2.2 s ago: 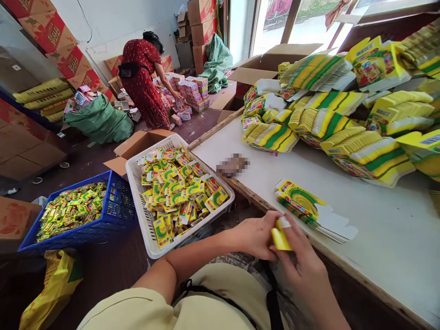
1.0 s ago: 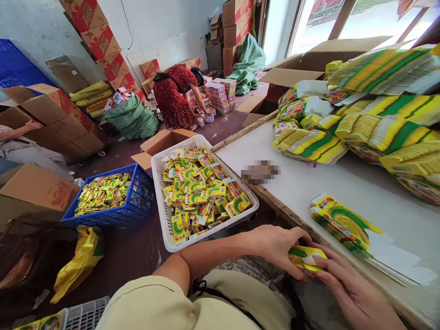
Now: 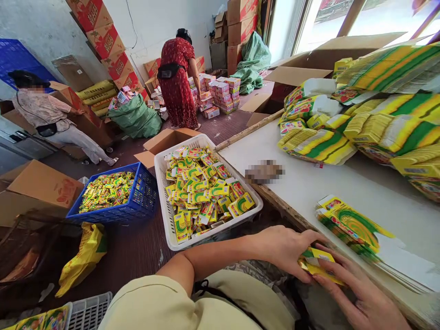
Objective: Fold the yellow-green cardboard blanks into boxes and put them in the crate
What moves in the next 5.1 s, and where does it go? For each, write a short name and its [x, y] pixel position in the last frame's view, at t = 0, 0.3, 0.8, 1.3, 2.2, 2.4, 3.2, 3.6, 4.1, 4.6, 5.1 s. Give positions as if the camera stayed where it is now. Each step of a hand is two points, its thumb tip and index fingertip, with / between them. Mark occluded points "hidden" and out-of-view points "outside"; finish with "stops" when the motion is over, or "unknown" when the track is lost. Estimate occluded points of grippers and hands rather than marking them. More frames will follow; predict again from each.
yellow-green cardboard box: [319, 263] [316, 253] [257, 211] [225, 188] [225, 188] [225, 188] [225, 188] [225, 188] [225, 188] hidden hidden
yellow-green cardboard box: [357, 225] [357, 225] [357, 225] [372, 221] [338, 240] [333, 243] [332, 261] [325, 251] [323, 253] [240, 181] [228, 180]
yellow-green cardboard box: hidden hidden hidden hidden [359, 219] [359, 219] [359, 219] [359, 219] [359, 219] [359, 219] [295, 219]
left hand: [323, 288]/[327, 241] [310, 271]/[323, 236] [243, 193]/[234, 169] [342, 265]/[332, 226] [324, 230]/[318, 214] [342, 264]/[331, 210] [333, 285]/[341, 247] [317, 270]/[317, 239] [310, 265]/[317, 244] [251, 197]/[248, 174] [310, 212]/[319, 213]
right hand: [321, 273]/[314, 262] [304, 256]/[318, 240] [379, 236]/[387, 233] [365, 233]/[411, 240] unknown

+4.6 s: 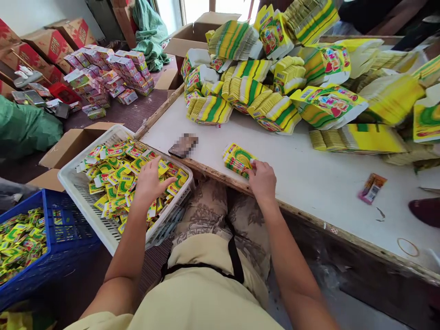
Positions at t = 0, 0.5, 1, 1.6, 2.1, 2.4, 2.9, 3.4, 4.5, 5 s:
yellow-green cardboard box: [160, 168] [148, 172] [148, 172] [148, 172] [148, 172] [148, 172] [148, 172] [148, 172] hidden hidden
yellow-green cardboard box: [242, 158] [211, 178] [220, 187] [232, 193] [232, 202] [221, 197] [224, 195] [184, 168] hidden hidden
yellow-green cardboard box: hidden [237, 160] [237, 160] [237, 160] [237, 160] [237, 160] [237, 160] [237, 160] [202, 183] [233, 176]
left hand: [176, 177]/[166, 158] [206, 172]/[216, 168] [211, 180]/[214, 177] [229, 210]/[226, 181] [230, 211]/[234, 188] [225, 211]/[223, 184] [224, 209]/[222, 189] [190, 183]/[182, 161] [200, 169]/[208, 173] [213, 180]/[213, 163]
right hand: [248, 168]/[251, 161] [214, 195]/[224, 182] [228, 193]/[227, 188] [235, 188]/[245, 170] [229, 192]/[225, 180] [219, 204]/[213, 189] [224, 201]/[218, 199] [240, 177]/[250, 164] unknown

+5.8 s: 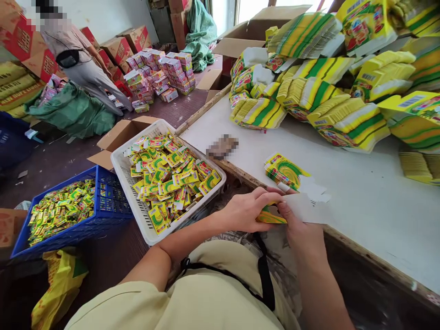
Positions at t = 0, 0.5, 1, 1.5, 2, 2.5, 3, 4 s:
yellow-green cardboard box: [274, 214] [266, 200] [268, 200] [267, 198] [270, 201] [269, 195] [210, 170] hidden
yellow-green cardboard box: [289, 171] [289, 171] [289, 171] [289, 171] [289, 171] [289, 171] [289, 171] [249, 178]
left hand: [276, 227]/[281, 198] [265, 216]/[268, 189] [268, 213]/[265, 190] [266, 213]/[264, 191] [268, 215]/[267, 193] [265, 207]/[265, 182] [216, 183]/[211, 163] [253, 167]/[259, 173]
right hand: [278, 200]/[275, 187] [262, 211]/[258, 194] [271, 207]/[269, 194] [268, 206]/[263, 197] [269, 209]/[271, 197] [267, 204]/[277, 183] [290, 185]/[303, 174] [249, 204]/[260, 192]

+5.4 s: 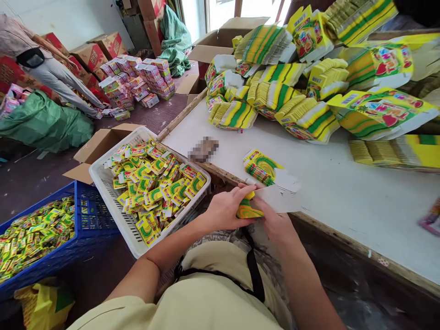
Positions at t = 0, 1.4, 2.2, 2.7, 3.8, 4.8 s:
yellow-green cardboard box: [251, 205] [246, 199] [251, 203] [254, 204] [181, 177] [181, 177]
yellow-green cardboard box: [265, 165] [265, 165] [265, 165] [265, 165] [265, 165] [235, 179]
left hand: [257, 223]/[256, 187] [243, 211]/[244, 191] [246, 215]/[249, 193] [247, 216]/[250, 192] [234, 202]/[235, 186] [230, 176]/[235, 170]

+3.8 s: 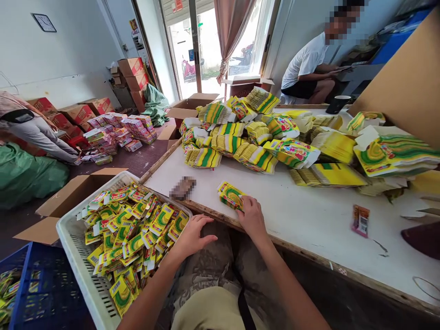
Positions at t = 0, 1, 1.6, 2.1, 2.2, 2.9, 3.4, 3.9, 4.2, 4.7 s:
yellow-green cardboard box: [233, 194] [211, 213] [220, 228] [229, 245] [227, 245] [222, 226] [224, 226] [227, 227] [188, 216] hidden
left hand: [216, 237]/[214, 220] [205, 211]/[210, 205] [223, 247]/[217, 213] [227, 252]/[233, 228] [224, 250]/[230, 226] [221, 238]/[219, 217] [221, 237]/[223, 217] [225, 238]/[222, 218] [184, 223]/[181, 218] [207, 228]/[203, 206]
right hand: [240, 208]/[238, 199] [214, 229]/[217, 219] [234, 233]/[224, 233] [230, 228]/[221, 215] [230, 230]/[223, 214] [228, 235]/[219, 226] [225, 238]/[222, 231] [230, 228]/[232, 212] [232, 206]/[236, 195] [230, 210]/[236, 199]

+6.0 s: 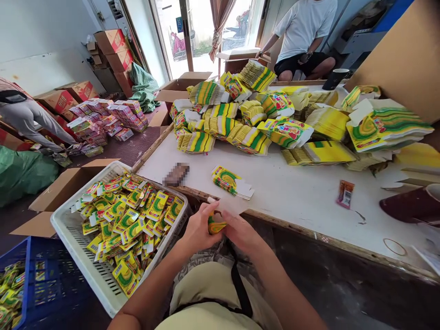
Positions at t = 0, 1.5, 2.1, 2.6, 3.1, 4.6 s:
yellow-green cardboard box: [217, 222] [211, 206] [160, 204] stops
yellow-green cardboard box: [228, 179] [228, 179] [225, 179] [200, 190] [197, 200] [217, 208]
left hand: [219, 231]/[217, 204] [209, 220]/[207, 201] [199, 216]/[194, 196] [198, 192]/[199, 181] [210, 204]/[200, 202] [214, 220]/[211, 201]
right hand: [223, 211]/[210, 200] [213, 214]/[214, 193] [229, 190]/[231, 180] [205, 212]/[211, 201] [201, 222]/[206, 212] [222, 211]/[213, 199]

